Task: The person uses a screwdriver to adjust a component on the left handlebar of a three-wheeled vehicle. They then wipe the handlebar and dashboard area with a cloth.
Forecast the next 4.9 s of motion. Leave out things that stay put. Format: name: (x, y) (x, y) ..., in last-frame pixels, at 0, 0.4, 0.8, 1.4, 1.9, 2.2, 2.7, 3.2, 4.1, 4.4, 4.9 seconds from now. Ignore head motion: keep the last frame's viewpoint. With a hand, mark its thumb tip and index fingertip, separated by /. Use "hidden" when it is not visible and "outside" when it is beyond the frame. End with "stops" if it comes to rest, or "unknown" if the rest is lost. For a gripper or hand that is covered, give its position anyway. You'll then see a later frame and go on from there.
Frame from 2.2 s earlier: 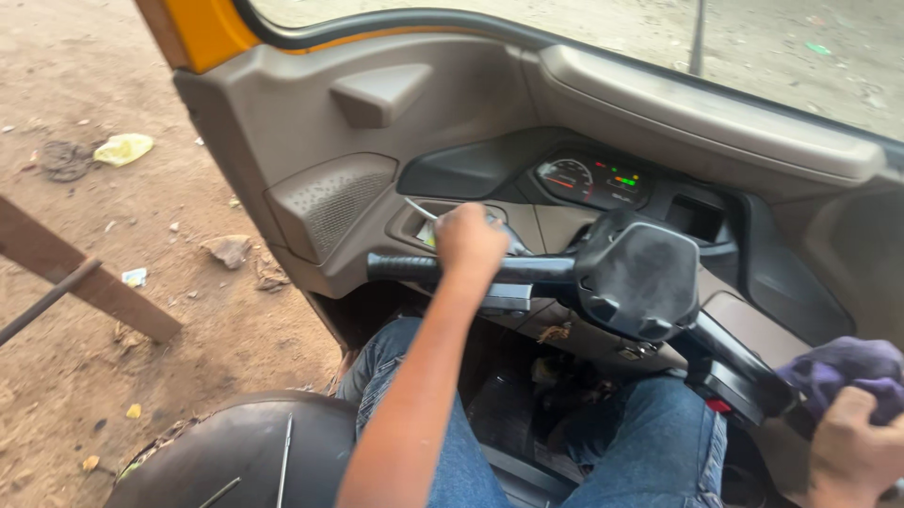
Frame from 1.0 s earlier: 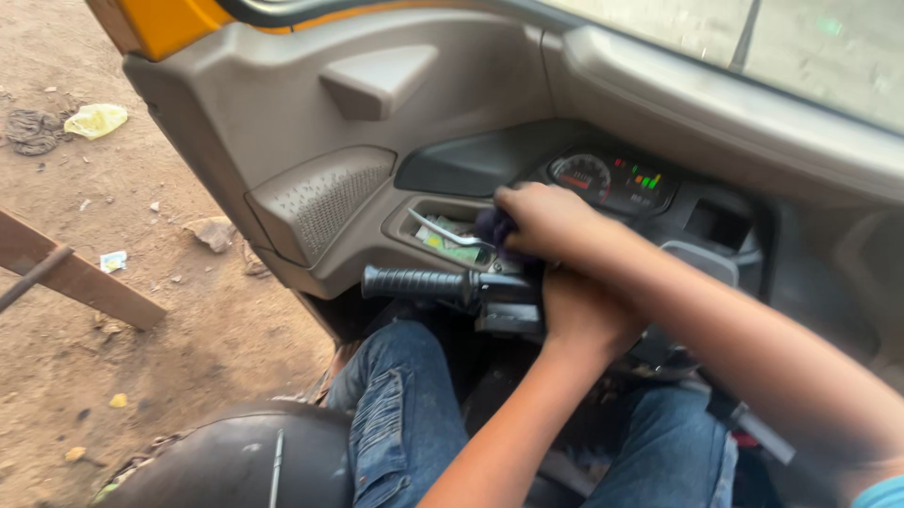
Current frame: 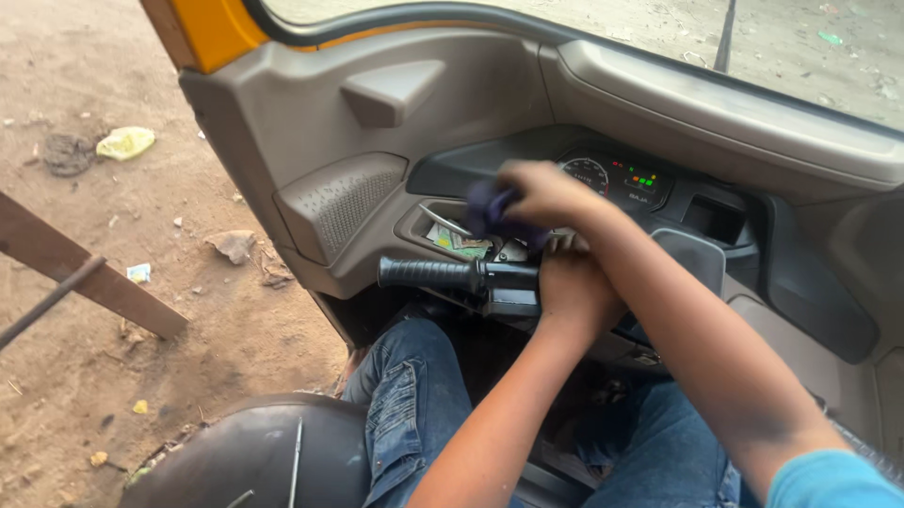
purple cloth: (497, 212) (510, 219) (515, 233) (501, 236) (521, 216) (500, 223) (508, 205) (521, 234) (467, 281) (484, 244) (517, 219)
left hand: (634, 261)/(603, 246) (639, 264)/(612, 257) (626, 258)/(604, 256) (629, 252)/(605, 258) (640, 259)/(609, 253) (633, 252)/(610, 255) (626, 254)/(608, 250) (636, 250)/(612, 238) (635, 250)/(611, 237) (641, 249)/(613, 230) (621, 241)/(608, 246)
right hand: (509, 214)/(495, 186) (530, 234)/(503, 223) (510, 230)/(496, 233) (506, 230)/(496, 230) (507, 210)/(504, 207) (495, 220)/(497, 219) (489, 184)/(497, 200) (481, 200)/(494, 212) (463, 200)/(476, 224) (481, 182)/(492, 218) (520, 173)/(522, 206)

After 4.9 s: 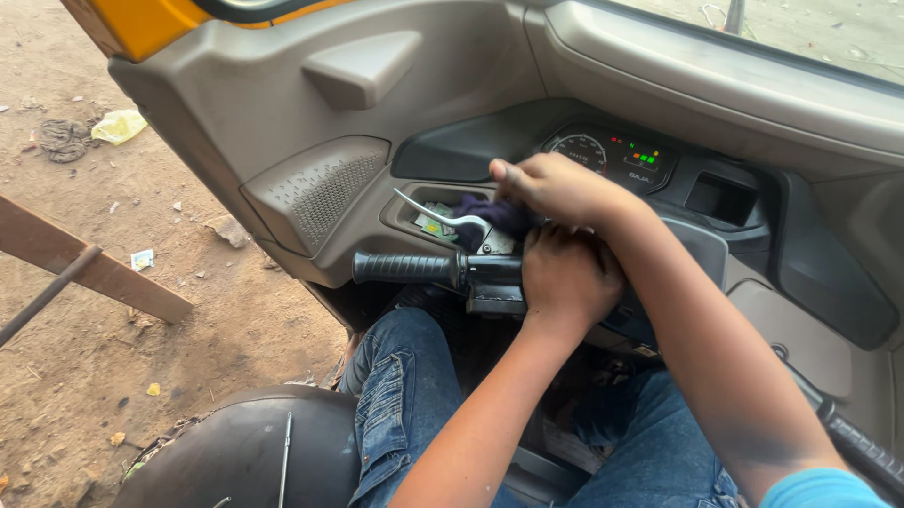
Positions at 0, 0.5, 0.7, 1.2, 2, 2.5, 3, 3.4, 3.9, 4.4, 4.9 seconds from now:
purple cloth: (494, 217) (494, 226) (493, 229) (479, 234) (491, 228) (488, 229) (488, 237) (488, 235) (490, 235) (500, 228) (480, 237)
left hand: (606, 240)/(593, 244) (617, 256)/(598, 229) (624, 256)/(604, 219) (622, 256)/(595, 232) (599, 244)/(590, 261) (599, 243)/(593, 260) (601, 244)/(596, 258) (601, 245)/(596, 260) (599, 240)/(592, 250) (623, 253)/(597, 245) (631, 252)/(598, 230)
right hand: (494, 169)/(501, 202) (484, 223)/(507, 240) (481, 248)/(504, 254) (446, 250)/(496, 261) (444, 275)/(505, 258) (448, 270)/(506, 252) (441, 285)/(504, 257) (436, 285)/(506, 281) (428, 292)/(497, 255) (455, 190)/(474, 221) (464, 185)/(487, 209)

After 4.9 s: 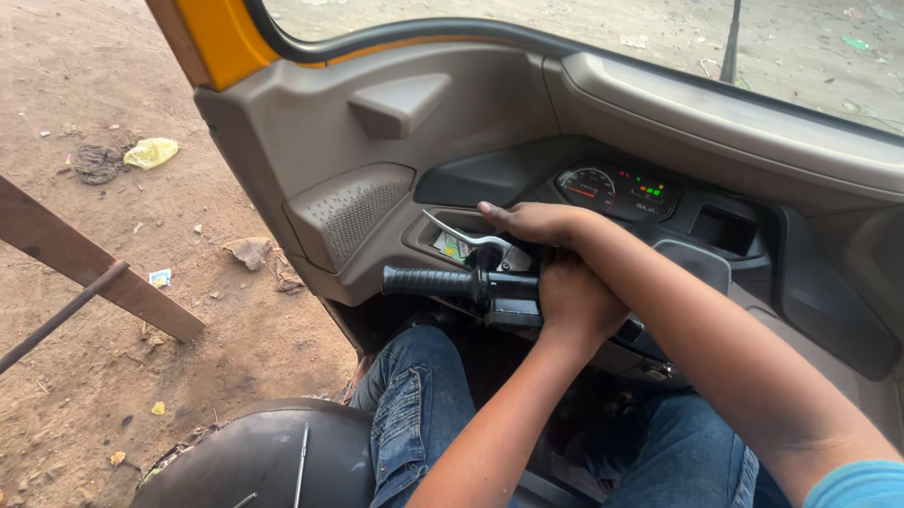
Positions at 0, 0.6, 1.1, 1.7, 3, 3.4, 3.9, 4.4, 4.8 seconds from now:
purple cloth: (494, 254) (493, 239) (495, 230) (497, 252) (668, 158) (693, 167) (647, 185) (539, 246) (534, 237)
left hand: (638, 268)/(607, 247) (624, 271)/(602, 250) (620, 270)/(602, 260) (622, 264)/(600, 253) (628, 257)/(607, 243) (553, 235)/(565, 231) (550, 229)/(545, 233) (536, 230)/(533, 238) (537, 229)/(531, 238)
right hand: (482, 205)/(501, 229) (519, 233)/(517, 222) (523, 212)/(518, 205) (513, 246)/(499, 233) (682, 100)/(669, 107) (732, 125)/(710, 122) (669, 160)/(649, 159) (526, 242)/(560, 238) (541, 242)/(559, 224)

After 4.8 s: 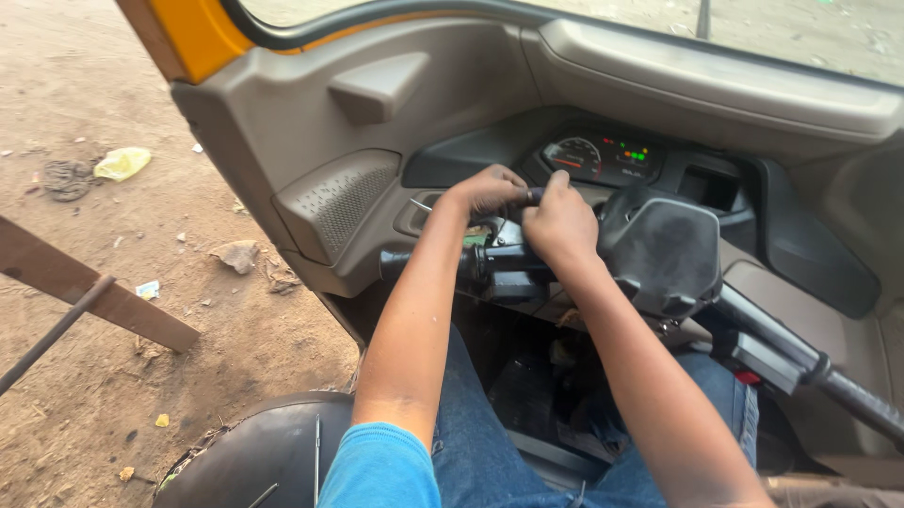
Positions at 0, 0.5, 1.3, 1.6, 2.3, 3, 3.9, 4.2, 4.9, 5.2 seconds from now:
purple cloth: (528, 205) (526, 206) (544, 209) (571, 190) (678, 97) (706, 192) (596, 224) (568, 225) (483, 211) (482, 222)
left hand: (529, 199)/(524, 208) (534, 200)/(518, 210) (534, 194)/(517, 203) (538, 208)/(541, 201) (530, 199)/(535, 196) (509, 158)/(518, 168) (523, 215)/(519, 212) (534, 216)/(539, 219) (505, 134)/(507, 138) (495, 145)/(494, 145)
right hand: (535, 208)/(551, 189) (541, 210)/(536, 181) (552, 194)/(550, 173) (602, 152)/(598, 142) (772, 87)/(725, 55) (815, 166)/(745, 139) (609, 232)/(574, 211) (529, 249)/(542, 229) (482, 166)/(479, 187) (487, 190)/(492, 203)

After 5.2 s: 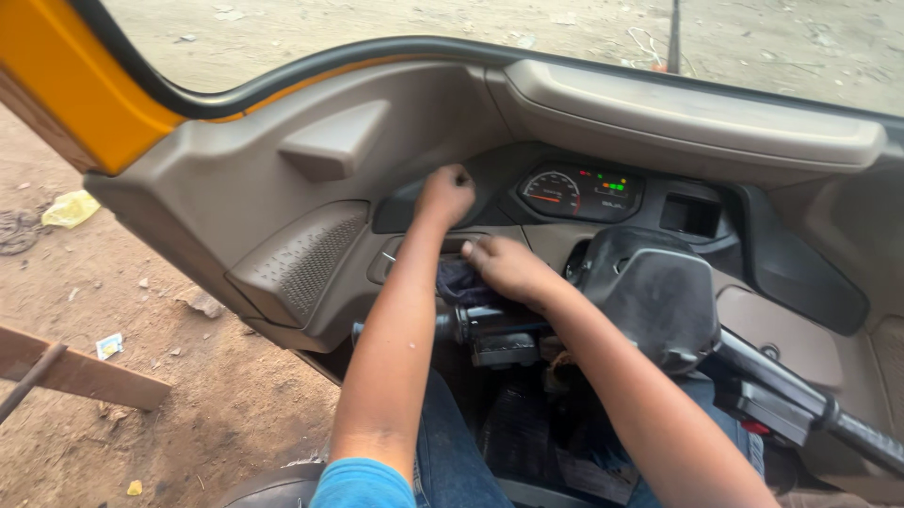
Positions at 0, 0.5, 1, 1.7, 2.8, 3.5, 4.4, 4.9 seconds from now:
left hand: (468, 184)/(468, 183) (466, 171)/(466, 169) (432, 235)/(419, 235) (423, 254)/(422, 269) (426, 253)/(424, 261) stops
right hand: (463, 246)/(470, 255) (471, 244)/(470, 253) (477, 236)/(489, 236) (470, 258)/(475, 258) (474, 271)/(488, 268) (476, 270)/(484, 265) (480, 258)/(484, 263) (492, 264)/(493, 260)

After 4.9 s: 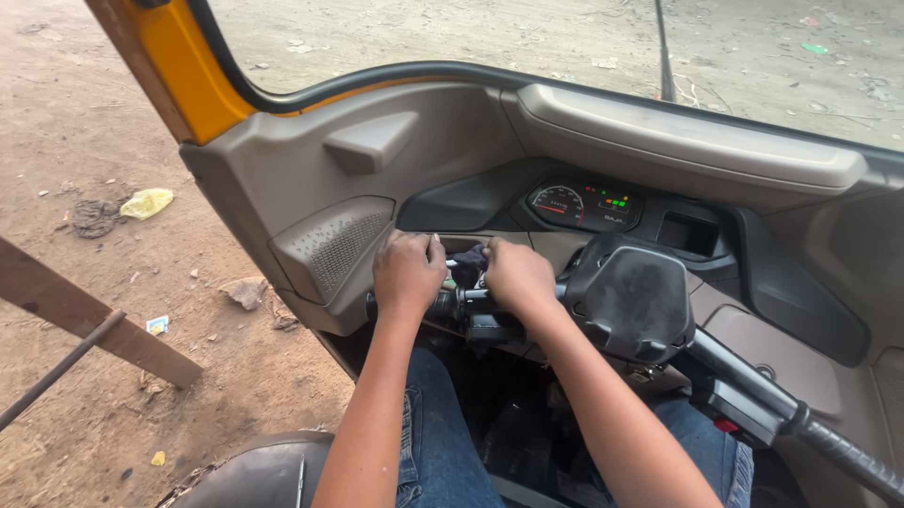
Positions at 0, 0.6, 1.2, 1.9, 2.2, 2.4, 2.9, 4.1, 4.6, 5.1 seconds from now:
purple cloth: (470, 264) (475, 267) (477, 262) (481, 253) (477, 260) (478, 249) (480, 254) (486, 258) (481, 257) (458, 318)
right hand: (490, 255)/(492, 253) (493, 266)/(487, 253) (481, 270)/(485, 253) (481, 248)/(489, 250) (482, 265)/(489, 253) (480, 249)/(487, 245) (481, 256)/(487, 245) (499, 274)/(483, 253) (479, 271)/(477, 254) (459, 238)/(455, 250)

